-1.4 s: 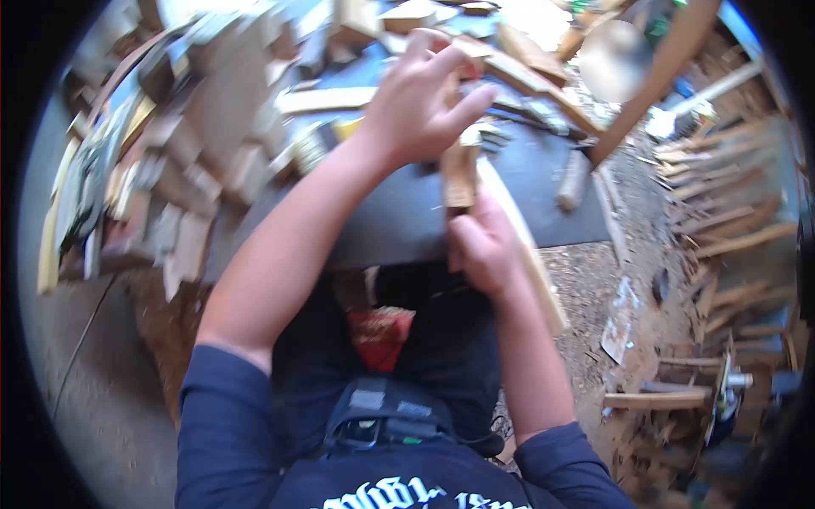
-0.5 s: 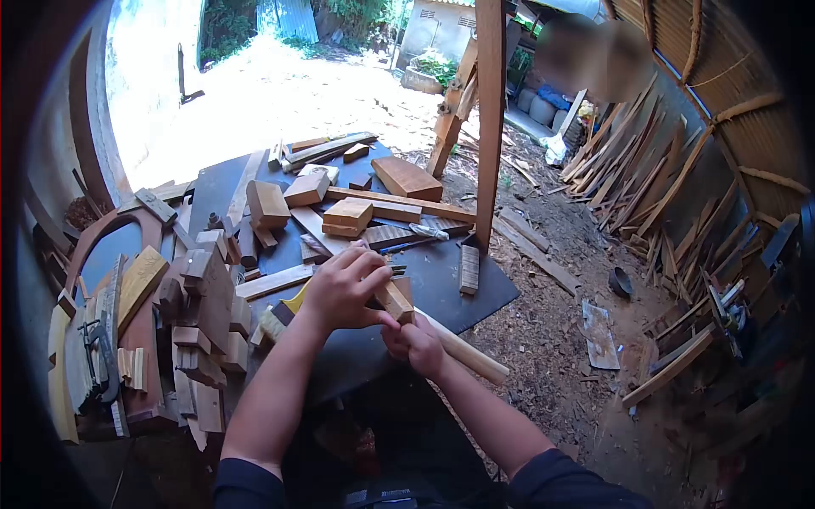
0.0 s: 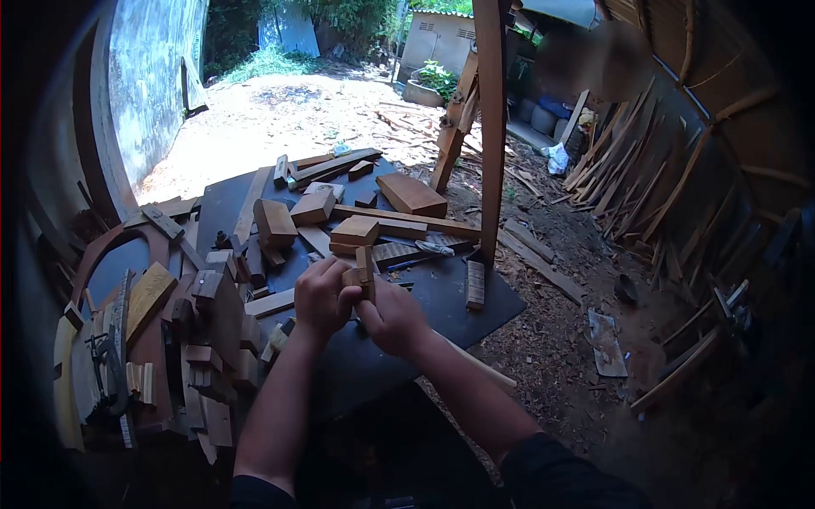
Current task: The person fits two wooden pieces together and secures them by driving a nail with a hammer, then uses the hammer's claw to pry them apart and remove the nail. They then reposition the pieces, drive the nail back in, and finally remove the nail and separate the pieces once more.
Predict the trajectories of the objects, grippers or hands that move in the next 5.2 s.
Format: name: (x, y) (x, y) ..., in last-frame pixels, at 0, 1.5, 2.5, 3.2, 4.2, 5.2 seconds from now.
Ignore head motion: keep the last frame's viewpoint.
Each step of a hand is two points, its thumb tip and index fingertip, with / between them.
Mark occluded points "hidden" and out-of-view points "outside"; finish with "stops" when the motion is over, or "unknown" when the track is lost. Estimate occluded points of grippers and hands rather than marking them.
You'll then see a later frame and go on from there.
two wooden pieces nailed together: (362, 270) (364, 254) (349, 266) (344, 259) (346, 251) (339, 259)
left hand: (368, 288)/(348, 274) (350, 270)/(367, 287) (346, 272)/(353, 295) (315, 279)/(346, 298) (325, 266)/(343, 287) (338, 277)/(340, 295)
right hand: (361, 301)/(358, 286) (345, 244)/(368, 230) (379, 232)/(347, 244) (323, 272)/(340, 231) (323, 273)/(365, 219) (338, 271)/(333, 261)

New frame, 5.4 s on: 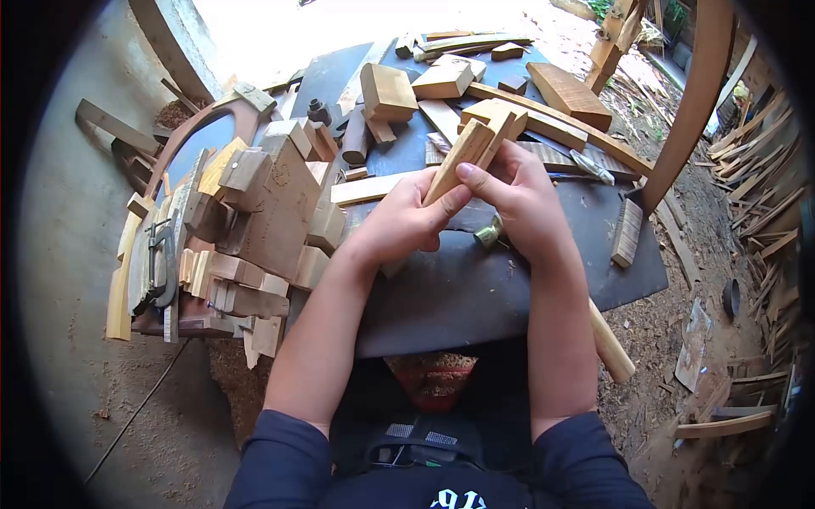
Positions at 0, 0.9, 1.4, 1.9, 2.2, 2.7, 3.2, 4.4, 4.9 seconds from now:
two wooden pieces nailed together: (467, 153) (459, 139) (445, 161) (459, 178) (466, 163) (459, 166) (460, 158) (511, 217) (540, 203)
claw hammer with wooden handle: (602, 336) (602, 336) (602, 336) (602, 336) (602, 336) (602, 336) (602, 336) (704, 394) (700, 396)
left hand: (474, 184)/(457, 201) (450, 169)/(452, 202) (420, 153)/(439, 205) (454, 171)/(477, 215) (466, 171)/(477, 209) (471, 183)/(460, 200) (469, 179)/(451, 177) (482, 227)/(466, 225) (507, 210)/(487, 210)
right hand: (463, 165)/(459, 154) (448, 158)/(460, 124) (472, 157)/(500, 98) (490, 145)/(486, 134) (491, 148)/(490, 149) (476, 145)/(486, 145) (472, 143)/(484, 143) (652, 408)/(682, 363) (615, 367)/(638, 337)

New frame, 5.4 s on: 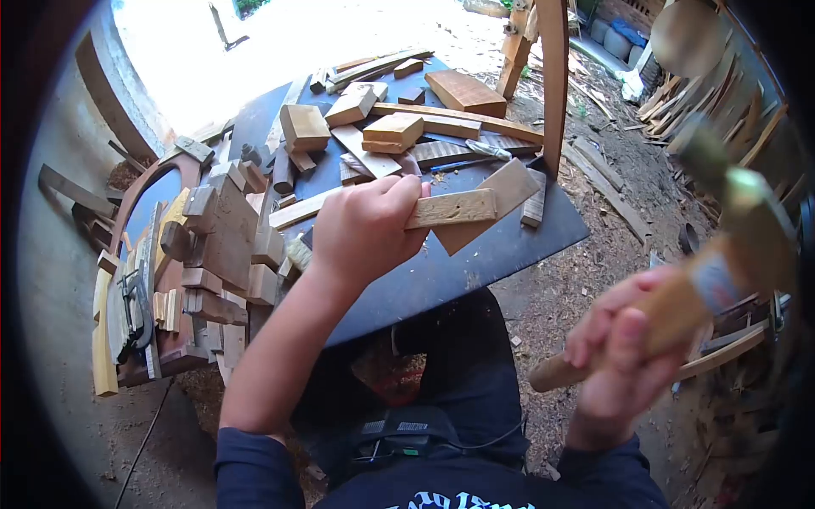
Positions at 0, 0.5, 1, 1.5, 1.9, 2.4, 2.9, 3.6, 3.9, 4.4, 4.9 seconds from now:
two wooden pieces nailed together: (463, 207) (452, 227) (429, 212) (437, 238) (433, 275) (471, 293) (492, 302) (454, 302) (438, 285) stops
claw hammer with wooden handle: (681, 303) (534, 279) (536, 280) (537, 290) (500, 221) (498, 228) stops
left hand: (424, 200)/(407, 202) (416, 215)/(393, 223) (383, 213)/(374, 207) (411, 265)/(401, 250) (409, 302)/(412, 272) (449, 313)/(455, 287) (460, 307)/(476, 289) (423, 296)/(443, 277) (404, 375)/(396, 382) (405, 331)/(399, 326) (399, 296)/(395, 293)
right hand: (589, 306)/(600, 273) (534, 311)/(550, 282) (520, 297)/(533, 274) (523, 308)/(525, 290) (514, 251)/(518, 220) (488, 296)/(494, 260) (485, 337)/(513, 279) (457, 304)/(453, 286) (448, 298)/(450, 286) (447, 300)/(449, 286) (456, 302)/(454, 290)

